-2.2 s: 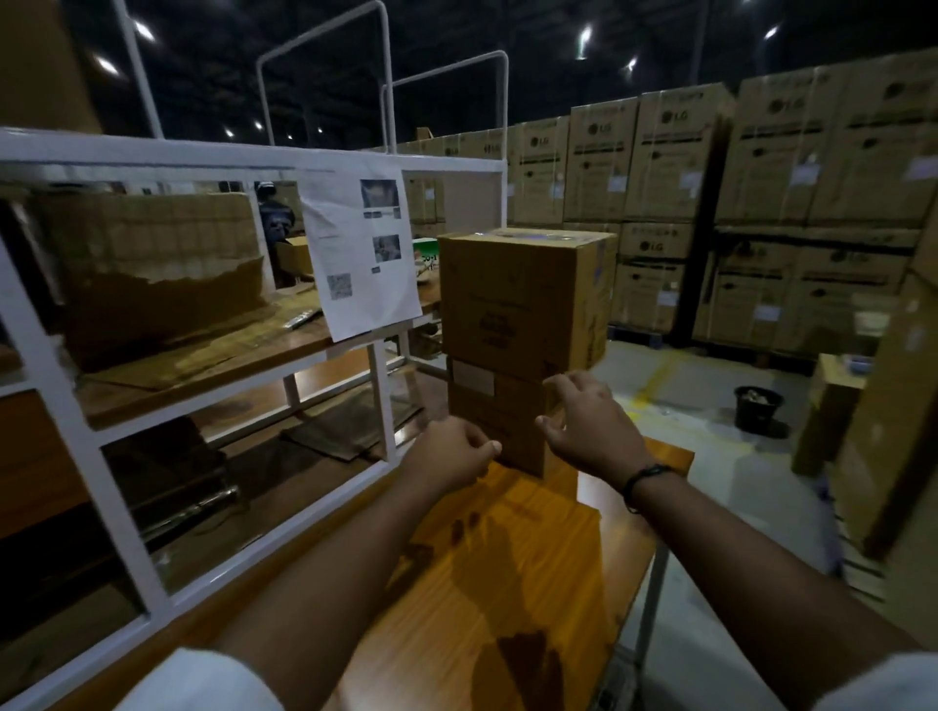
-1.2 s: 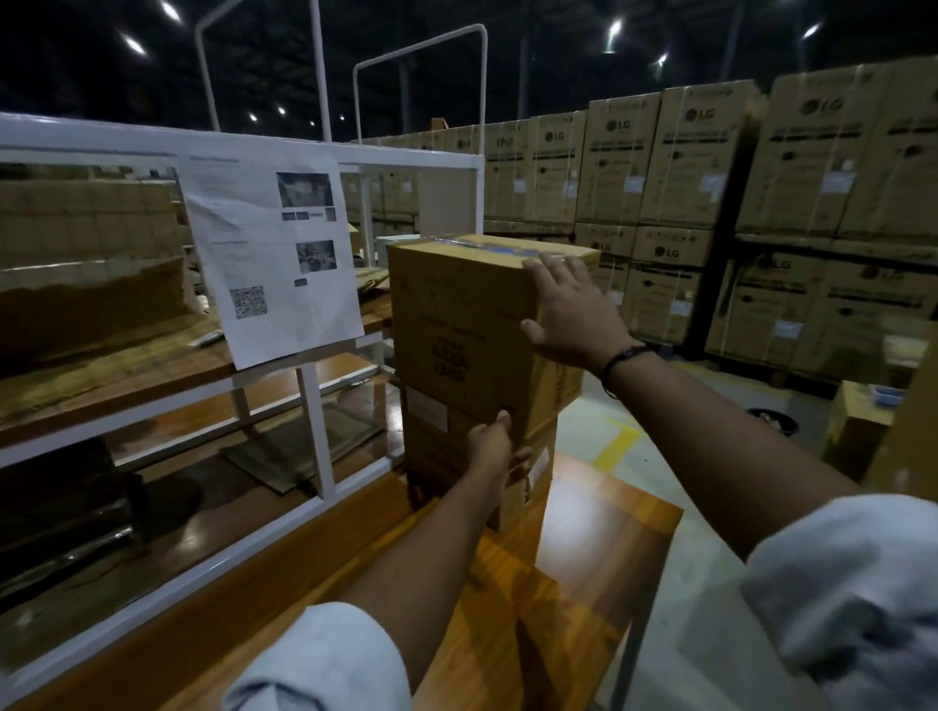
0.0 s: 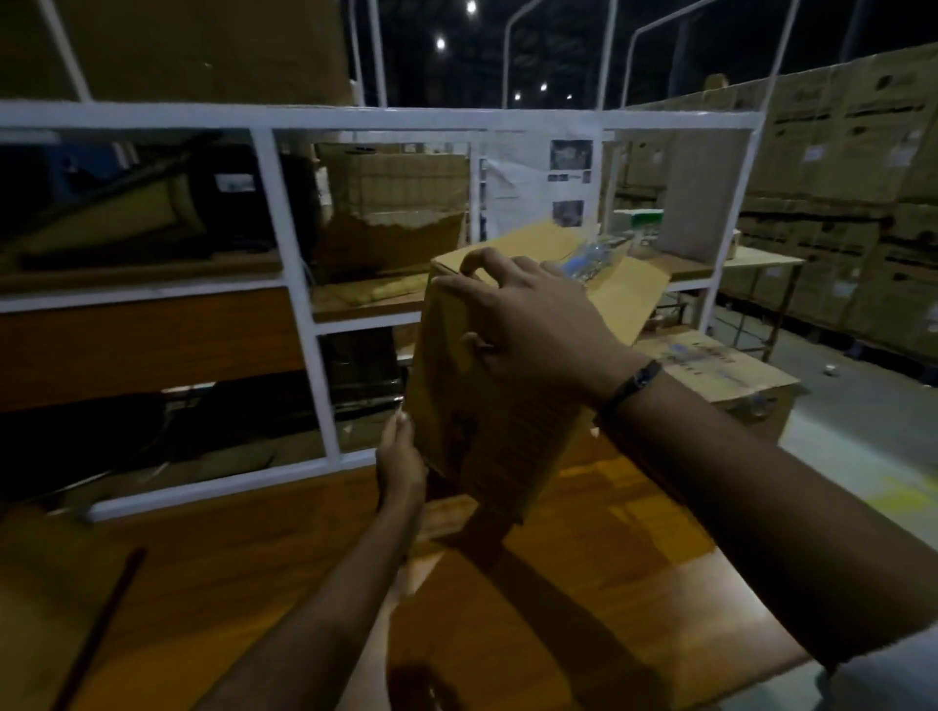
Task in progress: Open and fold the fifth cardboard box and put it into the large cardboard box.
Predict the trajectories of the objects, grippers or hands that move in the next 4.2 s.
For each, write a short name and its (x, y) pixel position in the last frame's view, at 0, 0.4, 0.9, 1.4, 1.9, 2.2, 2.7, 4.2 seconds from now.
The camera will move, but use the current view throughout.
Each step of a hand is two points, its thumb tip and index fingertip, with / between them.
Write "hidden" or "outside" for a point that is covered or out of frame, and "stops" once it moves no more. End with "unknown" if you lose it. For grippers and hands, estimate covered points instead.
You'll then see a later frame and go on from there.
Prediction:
Dabur Amla cardboard box: (520, 374) (396, 509) (369, 534) (367, 538) (372, 540) (378, 531) (347, 522) (350, 522)
left hand: (404, 415)/(411, 405) (253, 535)/(270, 548) (246, 486)/(240, 480) (247, 491)/(217, 459) (252, 628)/(213, 580) (279, 645)/(223, 604) (245, 553)/(192, 525) (319, 470)/(322, 450)
right hand: (467, 345)/(442, 272) (302, 451)/(281, 383) (301, 491)/(324, 461) (389, 463)/(414, 459) (463, 560)/(508, 493) (461, 604)/(504, 522) (437, 514)/(450, 484) (309, 515)/(304, 476)

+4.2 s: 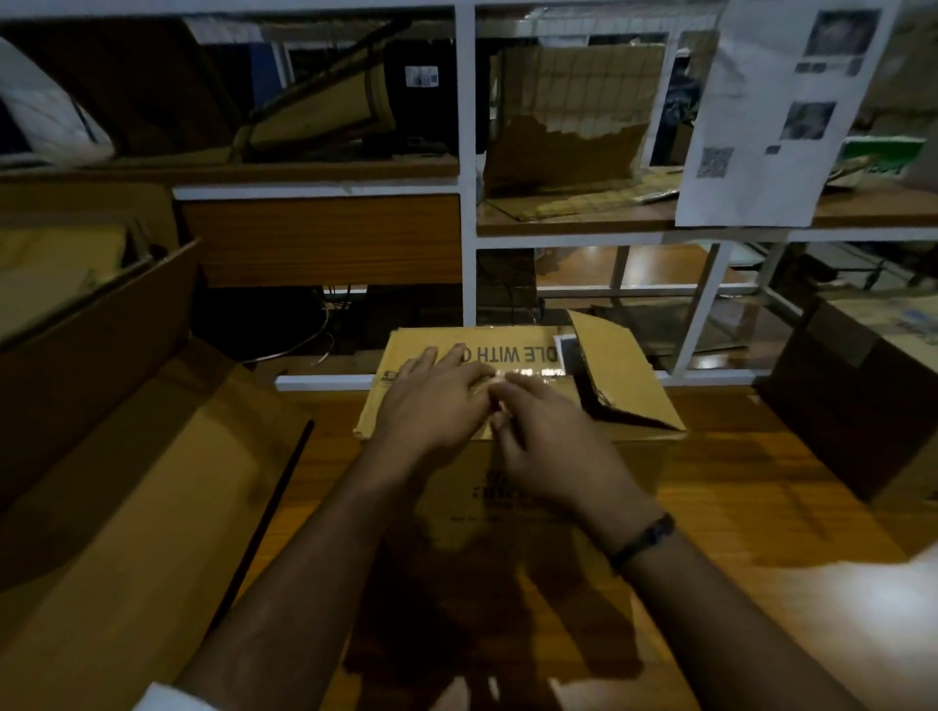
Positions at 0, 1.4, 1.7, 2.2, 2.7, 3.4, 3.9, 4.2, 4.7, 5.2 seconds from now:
Dabur Amla cardboard box: (520, 432) (513, 430) (516, 421) (513, 423) (505, 423) (508, 427) (502, 446) (499, 442) (511, 446) (502, 441)
left hand: (497, 376)/(494, 359) (497, 333)/(477, 365) (506, 445)/(504, 399) (457, 419)/(385, 339) (440, 410)/(400, 383) (438, 362)/(433, 303) (421, 372)/(425, 327) (419, 370)/(423, 323) (411, 344)/(416, 319) (373, 345)/(393, 334)
right hand: (495, 416)/(488, 379) (594, 333)/(605, 360) (505, 452)/(498, 407) (499, 444)/(500, 401) (495, 447)/(498, 410) (490, 495)/(489, 451) (518, 358)/(534, 311) (528, 379)/(542, 318) (595, 383)/(615, 334) (652, 382)/(626, 357)

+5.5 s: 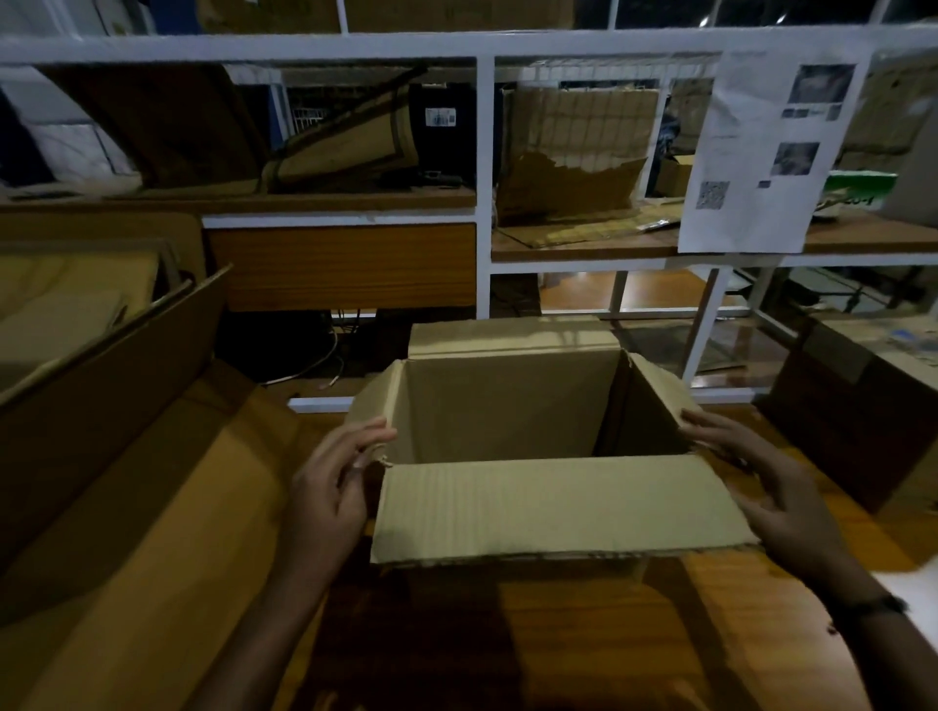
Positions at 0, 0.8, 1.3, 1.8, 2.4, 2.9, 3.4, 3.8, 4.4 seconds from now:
Dabur Amla cardboard box: (528, 457) (530, 449) (519, 449) (478, 464) (456, 442) (396, 179) outside outside outside
left hand: (356, 456)/(389, 430) (425, 511)/(402, 451) (448, 493)/(419, 414) (438, 502)/(392, 393) (415, 505)/(378, 379) (324, 285)/(243, 74) outside unknown
right hand: (698, 483)/(688, 429) (625, 493)/(649, 452) (578, 491)/(609, 423) (520, 488)/(554, 398) (494, 484)/(532, 381) (456, 246)/(493, 109) (92, 61)/outside outside outside

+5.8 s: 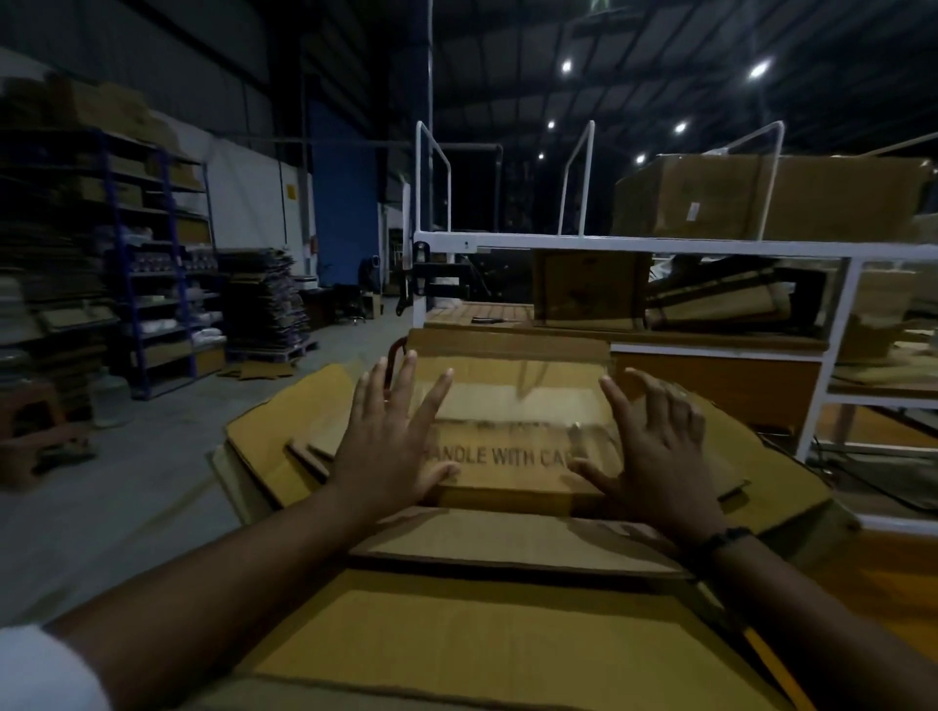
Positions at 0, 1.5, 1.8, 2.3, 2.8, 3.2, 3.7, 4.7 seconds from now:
Dabur Amla cardboard box: (513, 447) (510, 475) (505, 478) (496, 481) stops
left hand: (461, 468)/(441, 371) (443, 482)/(426, 437) (439, 476)/(426, 431) (443, 461)/(429, 430) (489, 460)/(481, 409) (478, 460)/(478, 409) (475, 460)/(476, 409) (445, 455)/(405, 436)
right hand: (575, 470)/(608, 383) (509, 516)/(505, 483) (495, 474)/(505, 451) (493, 452)/(518, 409) (494, 465)/(515, 416) (539, 430)/(572, 404) (595, 440)/(639, 430) (470, 437)/(480, 458)

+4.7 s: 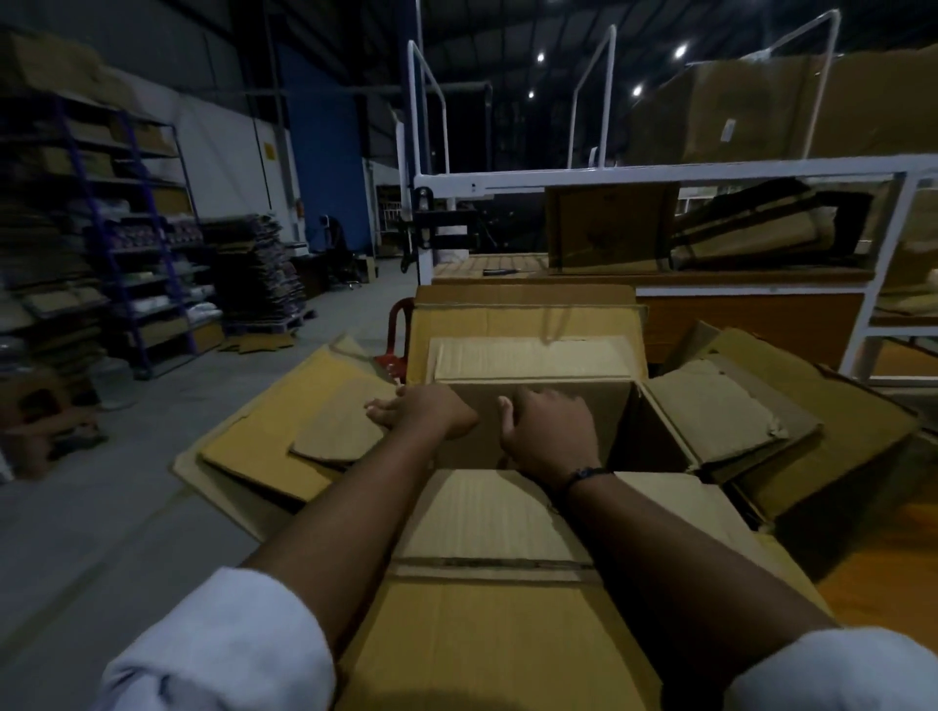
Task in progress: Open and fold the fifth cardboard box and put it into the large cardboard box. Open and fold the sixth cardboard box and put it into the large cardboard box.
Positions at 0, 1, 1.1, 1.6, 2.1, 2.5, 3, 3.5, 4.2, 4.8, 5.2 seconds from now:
Dabur Amla cardboard box: (528, 447) (539, 436) (537, 436) (522, 423) (522, 423) (522, 423) (522, 423) (522, 423) hidden hidden hidden
left hand: (472, 418)/(426, 400) (507, 413)/(496, 428) (508, 418)/(496, 432) (540, 407)/(513, 423) (659, 363)/(623, 394) (873, 326)/(810, 349) outside outside outside outside outside
right hand: (501, 398)/(514, 421) (514, 441)/(537, 481) (522, 437)/(539, 476) (567, 433)/(585, 451) (673, 401)/(687, 392) (896, 347)/(922, 346) outside outside outside outside outside

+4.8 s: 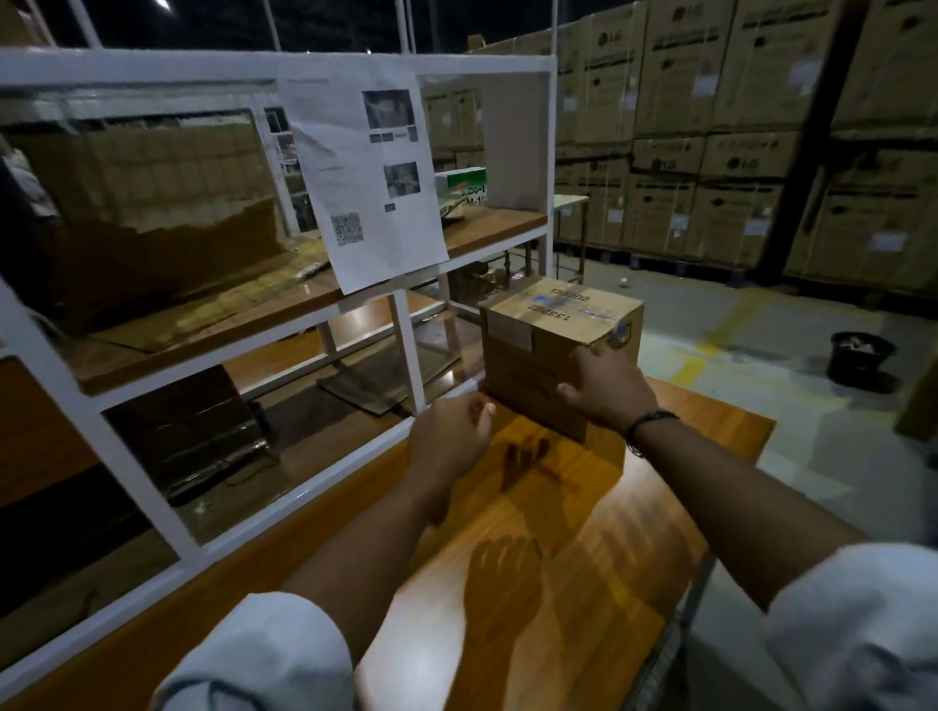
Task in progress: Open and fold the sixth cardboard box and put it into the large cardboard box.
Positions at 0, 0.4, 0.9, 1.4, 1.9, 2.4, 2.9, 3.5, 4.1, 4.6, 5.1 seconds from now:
Aveeno Baby cardboard box: (560, 356) (567, 356) (554, 378) (472, 432) (322, 574) (315, 603) (282, 607) (285, 625) (324, 605) (299, 608) (290, 616)
left hand: (491, 405)/(488, 411) (496, 367)/(493, 369) (496, 350)/(464, 329) (455, 456)/(403, 418) (295, 653)/(191, 635) outside outside outside (122, 627)/(7, 633) (252, 561)/(239, 529) (256, 571)/(243, 533)
right hand: (559, 386)/(573, 362) (555, 354)/(564, 316) (584, 387)/(571, 341) (535, 418)/(508, 386) (392, 538)/(354, 493) (408, 621)/(402, 514) (353, 544)/(342, 494) (387, 590)/(368, 533) (348, 496)/(351, 464) (275, 598)/(252, 551) (266, 703)/(218, 596)

